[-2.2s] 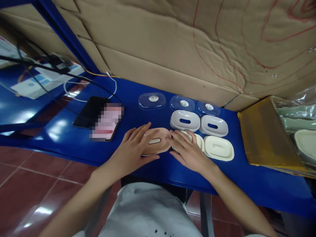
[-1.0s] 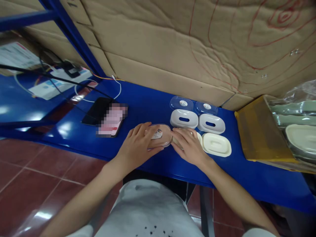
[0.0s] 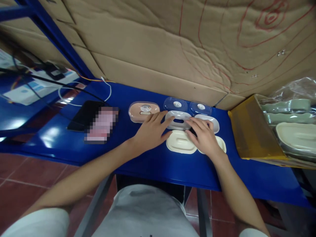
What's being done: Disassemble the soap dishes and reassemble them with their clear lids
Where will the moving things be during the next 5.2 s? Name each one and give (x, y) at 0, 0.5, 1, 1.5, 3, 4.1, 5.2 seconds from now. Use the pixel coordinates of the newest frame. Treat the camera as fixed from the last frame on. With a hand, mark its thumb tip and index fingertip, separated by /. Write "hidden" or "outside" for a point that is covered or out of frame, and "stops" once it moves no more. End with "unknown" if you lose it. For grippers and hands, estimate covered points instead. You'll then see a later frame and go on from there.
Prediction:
small clear lid: (176, 105) (176, 105) (176, 105) (176, 105) (172, 133) (173, 113) (173, 113)
lavender slotted soap tray: (178, 120) (181, 120) (184, 141) (178, 138) (172, 135) (173, 115) (173, 115)
small cream soap dish base: (215, 145) (215, 145) (215, 145) (215, 145) (215, 145) (215, 145) (193, 140)
left hand: (169, 128)/(173, 116) (178, 128)/(179, 111) (181, 152)/(183, 133) (173, 148)/(176, 131) (170, 145)/(169, 117) (167, 142)/(174, 130) (168, 147)/(177, 139)
right hand: (187, 130)/(184, 122) (189, 131)/(188, 118) (199, 128)/(193, 124) (192, 128)/(187, 125) (172, 145)/(171, 126) (191, 134)/(189, 121) (180, 146)/(170, 137)

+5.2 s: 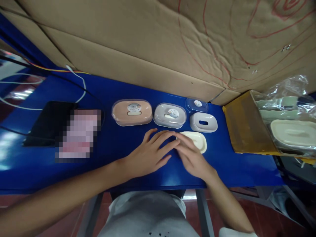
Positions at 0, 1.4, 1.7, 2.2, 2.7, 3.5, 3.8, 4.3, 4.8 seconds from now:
small clear lid: (197, 105) (197, 105) (197, 105) (197, 105) (196, 107) (198, 126) (176, 138) (177, 141) (195, 129)
lavender slotted soap tray: (203, 122) (184, 138) (177, 142) (175, 141) (177, 141) (175, 138) (174, 138) (176, 142) (195, 131)
small cream soap dish base: (194, 142) (180, 149) hidden hidden hidden hidden hidden hidden hidden
left hand: (169, 153)/(178, 143) (165, 149)/(173, 148) (169, 156)/(175, 142) (168, 156)/(175, 142) (168, 155)/(176, 142) (165, 149)/(173, 128) (166, 149)/(172, 124) (167, 152)/(174, 130) (161, 135)/(167, 121)
right hand: (181, 151)/(170, 141) (185, 152)/(184, 129) (178, 154)/(175, 134) (178, 156)/(174, 136) (196, 123)/(199, 110) (195, 137)/(198, 120) (181, 151)/(179, 134) (178, 155)/(175, 137) (198, 139)/(197, 126)

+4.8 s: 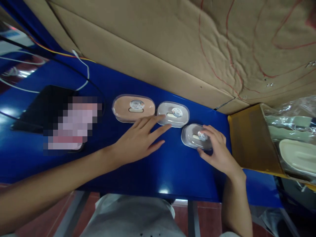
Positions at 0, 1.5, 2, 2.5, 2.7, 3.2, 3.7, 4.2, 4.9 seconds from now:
large clear lid: (134, 107) (138, 119) (130, 101) stops
peach slotted soap tray: (134, 111) (140, 158) (154, 146) (157, 146) (159, 141) (159, 136) (156, 135) (151, 133) (146, 123)
small clear lid: (197, 136) (206, 128) stops
lavender slotted soap tray: (197, 138) (205, 130) stops
large cream soap dish base: hidden hidden hidden (160, 160) (159, 160) (157, 157) (157, 156) (155, 153) (155, 150)
left hand: (161, 137)/(170, 124) (147, 130)/(151, 108) (156, 152)/(162, 136) (158, 162)/(168, 148) (160, 156)/(165, 142) (161, 150)/(162, 134) (156, 147)/(161, 132) (149, 143)/(156, 129) (142, 133)/(149, 119)
right hand: (199, 147)/(200, 133) (158, 171)/(153, 165) (167, 161)/(164, 159) (173, 159)/(168, 152) (168, 164)/(165, 154) (168, 159)/(161, 155) (167, 160)/(162, 154) (166, 161)/(162, 155) (166, 160)/(162, 150)

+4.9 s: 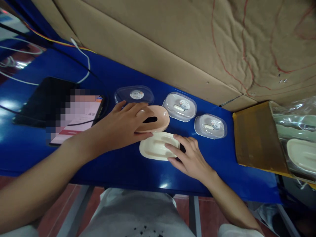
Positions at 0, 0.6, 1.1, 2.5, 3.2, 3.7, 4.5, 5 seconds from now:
peach slotted soap tray: (150, 119) (150, 121) (147, 117) (147, 118) (142, 109) stops
small clear lid: (180, 105) (180, 105) (180, 105) (180, 105) (180, 105) (180, 105) (180, 105) (189, 136)
lavender slotted soap tray: (180, 108) (180, 108) (180, 108) (180, 108) (180, 108) (180, 108) (180, 108) (187, 138)
large cream soap dish base: (159, 146) (156, 148) (155, 146) (154, 147) (153, 148) (154, 147) (145, 136) (139, 136)
left hand: (146, 129)/(153, 115) (147, 131)/(154, 118) (146, 127)/(153, 114) (150, 128)/(155, 116) (161, 142)/(171, 129) (161, 154)/(172, 136) (147, 135)/(158, 126) (156, 136)/(166, 131)
right hand: (170, 156)/(166, 146) (168, 162)/(164, 149) (168, 161)/(163, 150) (167, 160)/(167, 149) (182, 148)/(182, 137) (181, 141)/(184, 124) (186, 132)/(189, 117) (180, 147)/(182, 132)

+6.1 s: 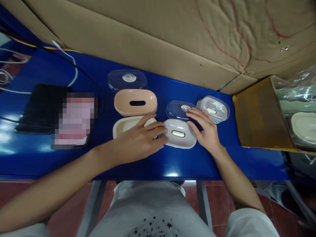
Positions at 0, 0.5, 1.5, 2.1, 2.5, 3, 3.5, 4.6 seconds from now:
small clear lid: (181, 110) (182, 99) stops
small clear lid: (214, 108) (214, 108) (214, 108) (214, 108) (216, 107) (218, 112) (226, 103) (214, 98)
lavender slotted soap tray: (179, 134) (178, 135) (181, 122) (180, 120) (183, 121) stops
lavender slotted soap tray: (213, 111) (213, 111) (213, 111) (213, 111) (213, 111) (213, 111) (213, 111) (214, 117)
small cream soap dish base: hidden hidden (178, 141) (178, 148) stops
left hand: (162, 141)/(165, 142) (163, 140)/(163, 143) (165, 143)/(168, 142) (162, 155)/(160, 159) (165, 155)/(161, 156) (165, 150)/(170, 139) (164, 143)/(169, 133) (164, 142)/(168, 134)
right hand: (189, 122)/(184, 115) (181, 137)/(177, 127) (180, 135)/(176, 130) (181, 134)/(177, 124) (198, 125)/(200, 106) (212, 122)/(215, 106) (221, 112)/(225, 99) (215, 109)/(211, 103)

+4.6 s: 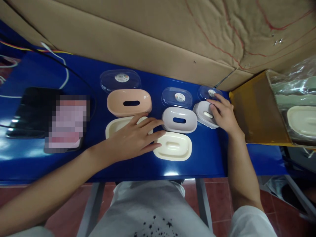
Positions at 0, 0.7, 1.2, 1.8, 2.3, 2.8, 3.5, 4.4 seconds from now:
lavender slotted soap tray: (208, 115) (206, 124) (207, 119) (209, 119) (212, 105) (208, 113) (209, 127) (202, 128)
left hand: (160, 141)/(164, 133) (158, 142)/(163, 135) (158, 142)/(162, 135) (157, 142)/(161, 136) (157, 141)/(162, 136) (157, 141)/(161, 136) (157, 141)/(162, 135) (151, 124)/(156, 116)
right hand: (211, 107)/(207, 101) (202, 135)/(201, 114) (203, 129)/(205, 123) (208, 128)/(209, 120) (206, 114)/(210, 102) (208, 119)/(207, 118) (205, 120)/(203, 113) (202, 116)/(201, 107)

